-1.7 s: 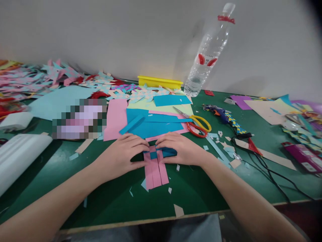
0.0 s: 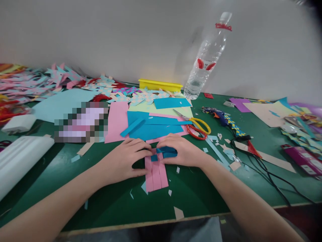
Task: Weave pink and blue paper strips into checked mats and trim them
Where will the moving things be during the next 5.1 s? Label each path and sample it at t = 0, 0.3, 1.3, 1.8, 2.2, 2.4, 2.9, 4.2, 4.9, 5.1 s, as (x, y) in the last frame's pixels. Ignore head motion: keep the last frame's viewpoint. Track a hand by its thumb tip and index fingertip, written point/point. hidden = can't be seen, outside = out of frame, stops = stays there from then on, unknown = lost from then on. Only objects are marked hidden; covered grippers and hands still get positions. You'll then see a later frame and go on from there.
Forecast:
left hand: (149, 170)/(152, 159) (149, 170)/(152, 159) (147, 164)/(154, 154) (147, 165)/(153, 156) (147, 164)/(153, 157) (147, 163)/(153, 157) (146, 155)/(150, 151) (129, 135)/(126, 135) (128, 135)/(128, 130) (129, 133)/(128, 128)

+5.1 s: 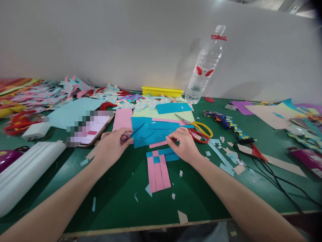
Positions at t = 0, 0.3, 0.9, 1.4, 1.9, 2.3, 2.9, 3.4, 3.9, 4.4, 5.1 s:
folded blue paper strip: (139, 131) (146, 133) (171, 166) (153, 156) (148, 168) (152, 166) (129, 122) (140, 137) (145, 139) stops
left hand: (133, 137)/(132, 133) (140, 142)/(138, 142) (149, 162)/(153, 162) (146, 153)/(152, 156) (143, 154)/(144, 163) (147, 165)/(144, 167) (118, 135)/(124, 126) (126, 139)/(129, 140) (131, 139)/(134, 137) stops
right hand: (168, 138)/(170, 144) (164, 141)/(163, 134) (172, 145)/(161, 134) (164, 151)/(154, 137) (156, 162)/(143, 147) (157, 159)/(145, 149) (165, 146)/(158, 133) (156, 158)/(155, 150) (157, 160)/(156, 151) (158, 164)/(158, 156) (162, 152)/(161, 150)

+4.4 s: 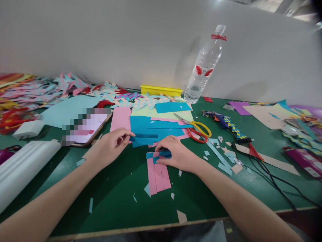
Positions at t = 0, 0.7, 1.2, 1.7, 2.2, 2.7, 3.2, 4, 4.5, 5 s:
pink and blue woven paper mat: (158, 171) (161, 165) (163, 162) (164, 162) (163, 164) (164, 165) (162, 163) (161, 161) stops
folded blue paper strip: (144, 139) (145, 140) (142, 149) (144, 155) (146, 160) (145, 159) (150, 159) (156, 165) (159, 166) (159, 165)
left hand: (131, 138)/(133, 137) (132, 138)/(132, 137) (136, 141)/(132, 146) (137, 144)/(138, 154) (140, 159)/(142, 160) (141, 171)/(144, 151) (142, 167)/(146, 160) (145, 168)/(151, 155) (156, 167)/(158, 161) (158, 170)/(161, 162)
right hand: (157, 163)/(157, 156) (161, 152)/(160, 150) (165, 149)/(163, 146) (165, 148)/(163, 146) (163, 151)/(161, 149) (163, 150)/(161, 149) (163, 149)/(161, 146) (160, 150)/(157, 147) (169, 138)/(165, 134) (168, 145)/(165, 144)

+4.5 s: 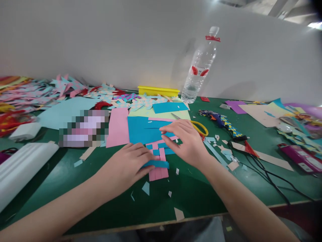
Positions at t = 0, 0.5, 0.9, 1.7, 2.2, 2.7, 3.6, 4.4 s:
folded blue paper strip: (156, 164) (156, 164) (152, 163) (143, 164) (142, 165) (143, 165) (143, 165) (146, 166)
left hand: (153, 166)/(155, 160) (156, 168)/(158, 161) (155, 167)/(155, 160) (141, 164)/(143, 163) (141, 166)/(142, 166) (139, 167)/(141, 167) (139, 168)/(140, 171) (142, 168)/(145, 169)
right hand: (164, 136)/(160, 133) (165, 143)/(162, 143) (166, 144)/(161, 142) (158, 175)/(157, 165) (157, 177)/(156, 164) (156, 170)/(157, 166) (155, 162)/(155, 164) (155, 160)/(156, 164)

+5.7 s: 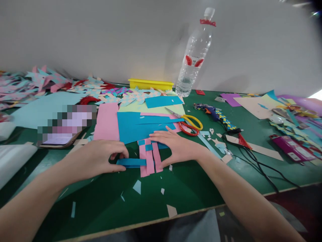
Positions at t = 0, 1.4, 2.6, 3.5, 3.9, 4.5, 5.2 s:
folded blue paper strip: (133, 162) (134, 160) (142, 157) (147, 158) (148, 157) (149, 153) (151, 153)
left hand: (123, 167)/(123, 161) (125, 166)/(124, 160) (135, 166)/(133, 157) (130, 164)/(129, 155) (133, 164)/(131, 158) (140, 159)/(133, 159) (133, 151)/(143, 149)
right hand: (160, 169)/(147, 139) (159, 171)/(147, 141) (157, 171)/(146, 142) (156, 172)/(145, 143) (155, 174)/(144, 143) (154, 174)/(144, 144) (156, 159)/(154, 153)

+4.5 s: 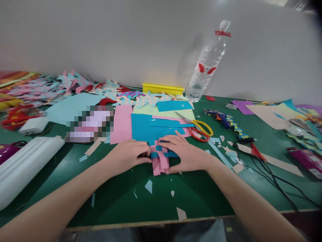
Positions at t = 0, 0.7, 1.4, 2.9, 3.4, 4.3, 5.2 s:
folded blue paper strip: (163, 155) (165, 155) (167, 154) (166, 155) (166, 154) (167, 154) (169, 154)
left hand: (153, 160)/(146, 159) (147, 151)/(156, 151) (155, 167)/(165, 158) (149, 164)/(159, 143) (152, 160)/(159, 148) (154, 153)/(161, 150) (156, 154)/(162, 155)
right hand: (167, 175)/(157, 146) (168, 161)/(166, 155) (170, 159)/(172, 155) (170, 155)/(170, 147) (168, 159)/(166, 152) (168, 160)/(165, 152) (167, 161)/(165, 151)

